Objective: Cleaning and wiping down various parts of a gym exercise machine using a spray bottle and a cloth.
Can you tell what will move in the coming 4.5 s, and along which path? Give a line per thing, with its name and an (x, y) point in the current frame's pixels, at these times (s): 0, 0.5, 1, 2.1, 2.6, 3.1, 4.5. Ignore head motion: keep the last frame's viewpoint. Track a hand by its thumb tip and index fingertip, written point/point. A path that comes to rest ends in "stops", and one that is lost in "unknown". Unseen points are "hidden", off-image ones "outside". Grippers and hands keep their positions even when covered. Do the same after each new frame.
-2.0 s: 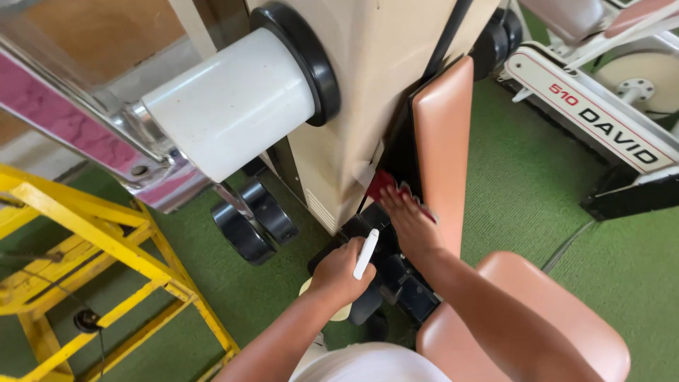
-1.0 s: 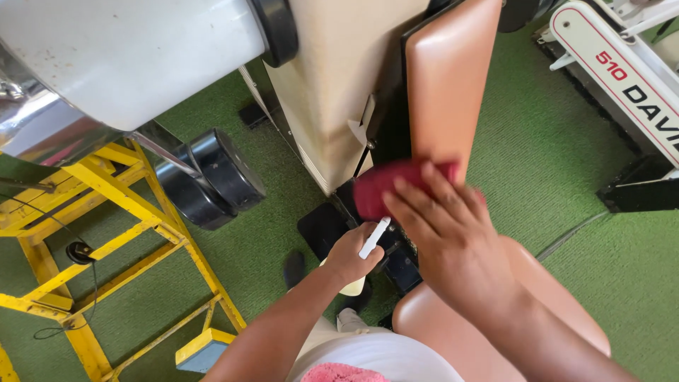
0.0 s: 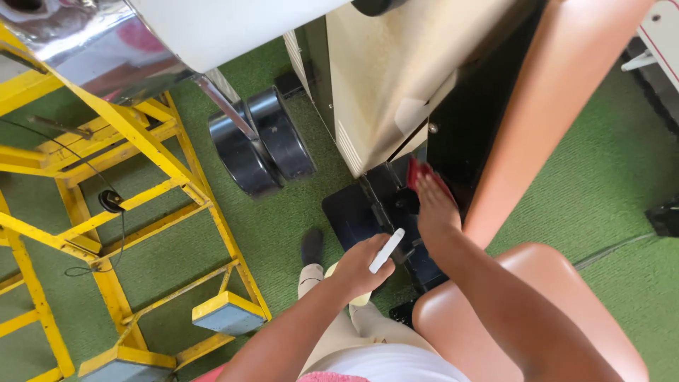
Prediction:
pale yellow spray bottle with white trigger head: (378, 262) (399, 248) (440, 188) (468, 194) (489, 206) (506, 214) (455, 226)
red cleaning cloth: (426, 180) (454, 215) (546, 32) (652, 48) (527, 179) (486, 230) (487, 226)
left hand: (390, 262)/(389, 238) (413, 250)/(417, 229) (466, 184)/(480, 151) (501, 202)/(514, 183) (512, 214)/(533, 192) (523, 224)/(533, 207) (465, 229)/(466, 217)
right hand: (431, 218)/(425, 192) (451, 249)/(442, 223) (503, 93)/(521, 37) (635, 74)/outside (534, 183)/(525, 170) (481, 223)/(484, 236) (495, 231)/(474, 234)

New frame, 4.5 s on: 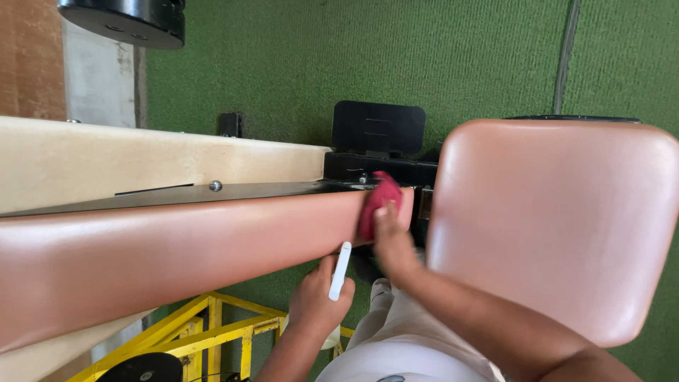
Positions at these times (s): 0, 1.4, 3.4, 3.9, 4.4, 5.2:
pale yellow spray bottle with white trigger head: (336, 286) (266, 320) hidden hidden outside outside
red cleaning cloth: (380, 204) (266, 226) hidden hidden outside (125, 229)
left hand: (344, 279)/(338, 261) (277, 302)/(263, 276) unknown
right hand: (384, 210)/(384, 213) (287, 262)/(259, 243) unknown

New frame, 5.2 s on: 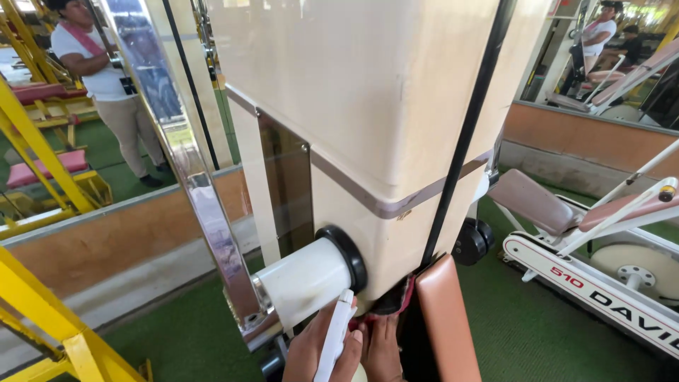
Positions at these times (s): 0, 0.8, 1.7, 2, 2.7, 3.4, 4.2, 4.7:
pale yellow spray bottle with white trigger head: (334, 344) outside outside outside outside outside outside outside
red cleaning cloth: (388, 308) (277, 294) (252, 320) (291, 305) (369, 370) (302, 325) (294, 304) (282, 295)
left hand: (355, 331)/(346, 297) outside/(259, 354) outside outside outside outside outside outside
right hand: (362, 325)/(374, 308) (277, 329)/(270, 292) (239, 306)/(242, 292) (294, 356)/(284, 322) (384, 379)/(373, 354) (297, 352)/(289, 317) (281, 337)/(279, 300) (286, 285)/(295, 274)

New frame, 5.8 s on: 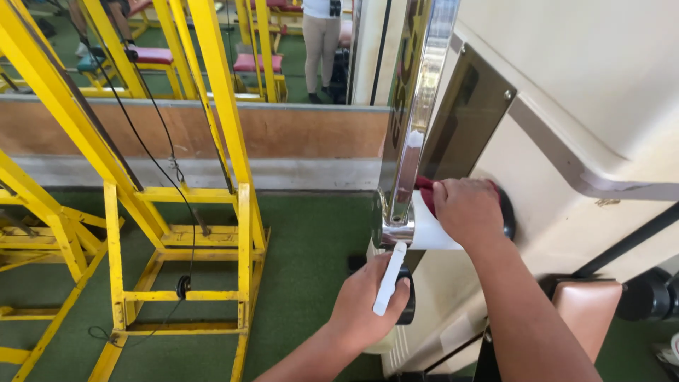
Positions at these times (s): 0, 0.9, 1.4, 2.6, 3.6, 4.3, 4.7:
pale yellow spray bottle with white trigger head: (386, 292) (362, 324) (359, 323) (344, 284) (351, 303) (355, 290) (336, 272)
red cleaning cloth: (429, 194) (403, 299) (394, 289) (396, 260) (424, 277) (416, 274) (407, 276)
left hand: (404, 282)/(398, 257) (380, 310)/(366, 288) (373, 317)/(367, 296) (356, 282)/(358, 268) (362, 304)/(367, 280) (368, 290)/(371, 271) (353, 270)/(356, 250)
right hand: (440, 187)/(448, 195) (404, 326)/(404, 305) (405, 298)/(404, 285) (375, 286)/(377, 269) (435, 260)/(437, 256) (403, 287)/(422, 274) (410, 295)/(413, 281)

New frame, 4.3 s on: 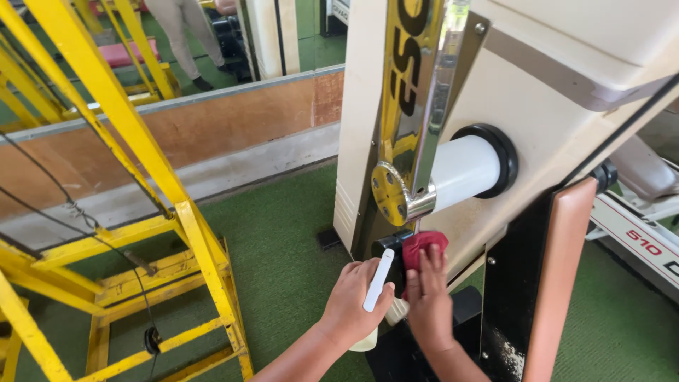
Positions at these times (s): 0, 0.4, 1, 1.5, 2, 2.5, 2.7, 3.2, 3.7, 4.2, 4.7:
pale yellow spray bottle with white trigger head: (376, 292) (353, 281) (353, 281) (361, 284) (364, 320) (363, 346) (366, 342) (377, 332) (378, 310) (323, 269) (295, 239)
red cleaning cloth: (423, 251) (426, 258) (460, 157) (423, 244) (402, 264) (376, 259) (381, 284) (392, 271) (454, 261) (411, 159) (382, 191)
left hand: (390, 287)/(384, 266) (372, 273)/(366, 249) (376, 269)/(368, 241) (380, 273)/(372, 253) (381, 309)/(369, 290) (379, 330)/(366, 315) (382, 327)/(368, 308) (392, 316)/(376, 299) (397, 294)/(377, 270) (344, 254)/(335, 234) (318, 232)/(318, 212)
right hand: (416, 269)/(428, 249) (435, 278)/(434, 262) (465, 158)/(465, 142) (428, 265)/(419, 254) (405, 309)/(388, 280) (376, 305)/(369, 278) (395, 320)/(371, 308) (406, 290)/(396, 274) (466, 275)/(464, 254) (405, 167)/(443, 128) (393, 212)/(393, 188)

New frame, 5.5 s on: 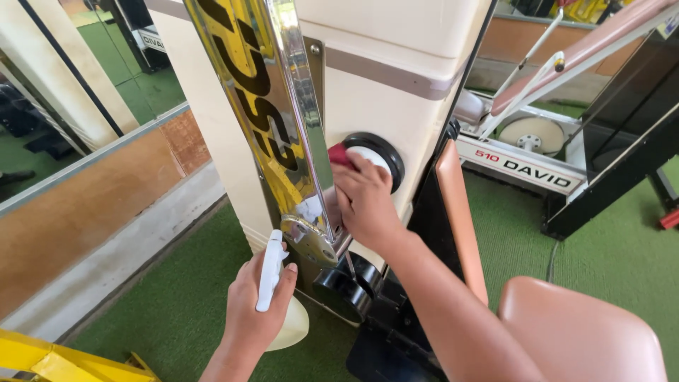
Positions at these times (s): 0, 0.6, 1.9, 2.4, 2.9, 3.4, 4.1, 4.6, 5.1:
pale yellow spray bottle with white trigger head: (269, 284) (257, 243) (235, 227) (231, 237) (244, 239) (223, 221) (206, 217) (203, 220) (205, 225)
red cleaning cloth: (341, 157) (355, 162) (280, 177) (269, 222) (290, 230) (293, 218) (181, 45) (286, 231) (306, 245)
left hand: (292, 269)/(281, 247) (277, 231)/(270, 211) (252, 225)/(259, 200) (250, 236)/(258, 206) (259, 240)/(273, 221) (233, 223)/(253, 208) (212, 221)/(236, 207) (207, 226)/(232, 212) (209, 233)/(234, 220)
right hand: (342, 188)/(333, 176) (361, 168)/(354, 154) (270, 211)/(259, 175) (272, 245)/(253, 220) (289, 250)/(275, 227) (278, 230)/(282, 208) (170, 76)/(191, 32) (267, 233)/(295, 237) (295, 236)/(333, 254)

